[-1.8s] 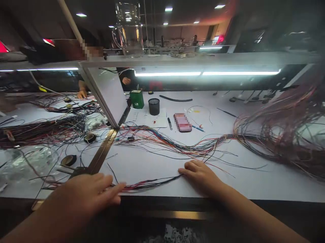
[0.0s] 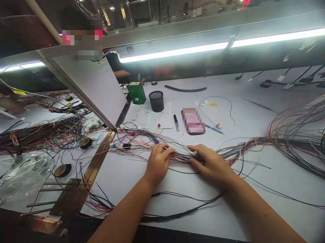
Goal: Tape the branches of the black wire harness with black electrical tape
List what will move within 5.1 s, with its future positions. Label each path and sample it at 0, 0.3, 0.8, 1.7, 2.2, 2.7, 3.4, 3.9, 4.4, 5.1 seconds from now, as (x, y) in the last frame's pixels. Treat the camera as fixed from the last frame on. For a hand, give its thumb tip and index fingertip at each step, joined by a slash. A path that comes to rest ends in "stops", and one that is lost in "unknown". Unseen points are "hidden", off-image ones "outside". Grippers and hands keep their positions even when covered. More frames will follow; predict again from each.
multicolored wire harness: (187, 158) (186, 157) (187, 158) (180, 161) (189, 163) (190, 162) (184, 170) (183, 171) (195, 171) (197, 172)
left hand: (170, 154)/(176, 150) (167, 151)/(167, 141) (171, 154)/(174, 152) (160, 154)/(164, 153) (175, 166)/(179, 159) (181, 187)/(186, 167) (175, 183)/(178, 180) (168, 161)/(173, 149) (167, 161)/(171, 149) (161, 163)/(171, 153)
right hand: (193, 159)/(187, 147) (198, 151)/(194, 143) (199, 147)/(198, 142) (195, 165)/(185, 152) (199, 150)/(196, 145) (198, 152)/(195, 147) (197, 174)/(185, 179) (203, 178)/(187, 184) (210, 155)/(204, 154) (211, 156)/(206, 155)

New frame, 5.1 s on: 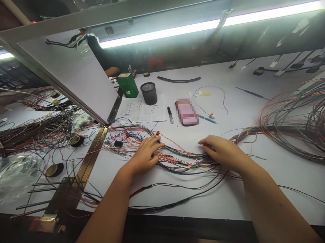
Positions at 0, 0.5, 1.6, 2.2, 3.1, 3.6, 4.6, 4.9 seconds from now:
multicolored wire harness: (190, 162) (181, 160) (182, 165) (184, 164) (187, 166) (188, 164) (183, 163) (178, 165)
left hand: (155, 156)/(164, 146) (156, 157)/(161, 155) (160, 159)/(164, 150) (161, 158)/(164, 149) (148, 142)/(149, 136) (166, 158)/(163, 141) (164, 156)/(161, 140) (164, 155)/(159, 136)
right hand: (204, 146)/(199, 145) (191, 148)/(188, 150) (191, 151)/(188, 146) (193, 147)/(191, 143) (193, 146)/(192, 143) (194, 146)/(191, 143) (182, 143)/(185, 142) (183, 156)/(183, 153)

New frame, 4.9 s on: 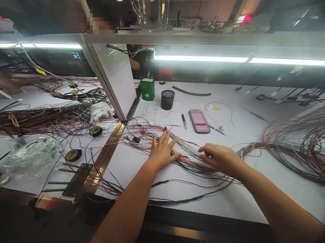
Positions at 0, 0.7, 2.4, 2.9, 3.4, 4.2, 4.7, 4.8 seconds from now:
multicolored wire harness: (196, 164) (199, 163) (202, 170) (200, 166) (211, 171) (212, 169) (200, 159) (200, 160)
left hand: (182, 154)/(177, 137) (190, 167)/(189, 153) (179, 151)/(174, 142) (177, 149)/(172, 138) (206, 155)/(201, 150) unknown
right hand: (201, 156)/(200, 155) (194, 144)/(193, 147) unknown

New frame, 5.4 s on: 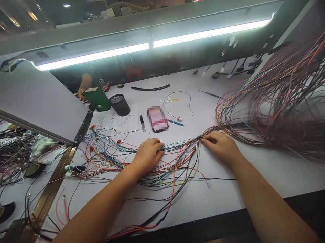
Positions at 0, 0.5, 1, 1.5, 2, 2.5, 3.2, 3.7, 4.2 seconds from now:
multicolored wire harness: (170, 162) (175, 156) (168, 164) (165, 166) (169, 164) (171, 164) (166, 165) (166, 163) (169, 161)
left hand: (163, 151)/(165, 145) (189, 156)/(184, 153) (161, 167)/(160, 168) (124, 151)/(124, 151) (81, 141)/(84, 138) (137, 159)/(136, 149) (143, 163)/(146, 157) (147, 154)/(149, 150) (152, 155)/(153, 155)
right hand: (204, 140)/(203, 142) (201, 142)/(200, 143) (202, 144)/(203, 144) (204, 142)/(201, 137) (223, 129)/(224, 122) (228, 131)/(228, 128) (212, 139)/(210, 136) stops

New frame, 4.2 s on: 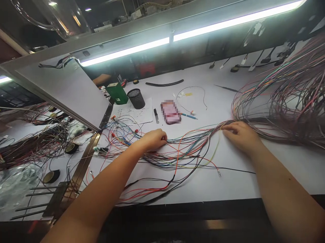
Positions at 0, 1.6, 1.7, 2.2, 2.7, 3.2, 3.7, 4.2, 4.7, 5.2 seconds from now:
multicolored wire harness: (180, 150) (187, 145) (183, 145) (193, 144) (192, 129) (191, 128) (180, 138) (176, 146) stops
left hand: (165, 142)/(165, 143) (132, 125)/(132, 125) (135, 126)/(135, 125) (196, 152)/(191, 141) (194, 122)/(191, 124) (187, 118)/(185, 119) (180, 135)/(180, 127) (146, 148)/(149, 144) (153, 138)/(156, 140) (141, 129)/(142, 126)
right hand: (223, 131)/(222, 130) (255, 126)/(256, 124) (264, 125)/(263, 123) (308, 123)/(310, 121) (319, 121)/(317, 117) (317, 121)/(324, 120) (253, 127)/(254, 120) (222, 176)/(219, 170) (214, 171)/(211, 167) (215, 158)/(215, 149)

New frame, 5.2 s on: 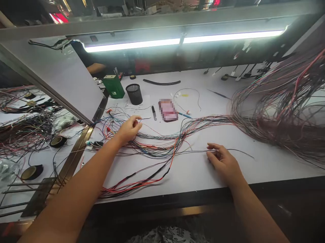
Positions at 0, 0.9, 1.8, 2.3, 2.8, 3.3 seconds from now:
multicolored wire harness: (173, 142) (172, 140) (175, 141) (172, 141) (172, 146) (167, 150)
right hand: (209, 153)/(208, 145) (253, 155)/(258, 152) (223, 150)/(224, 143) (202, 152)/(203, 154) (208, 150)/(207, 145) (196, 147)/(196, 140)

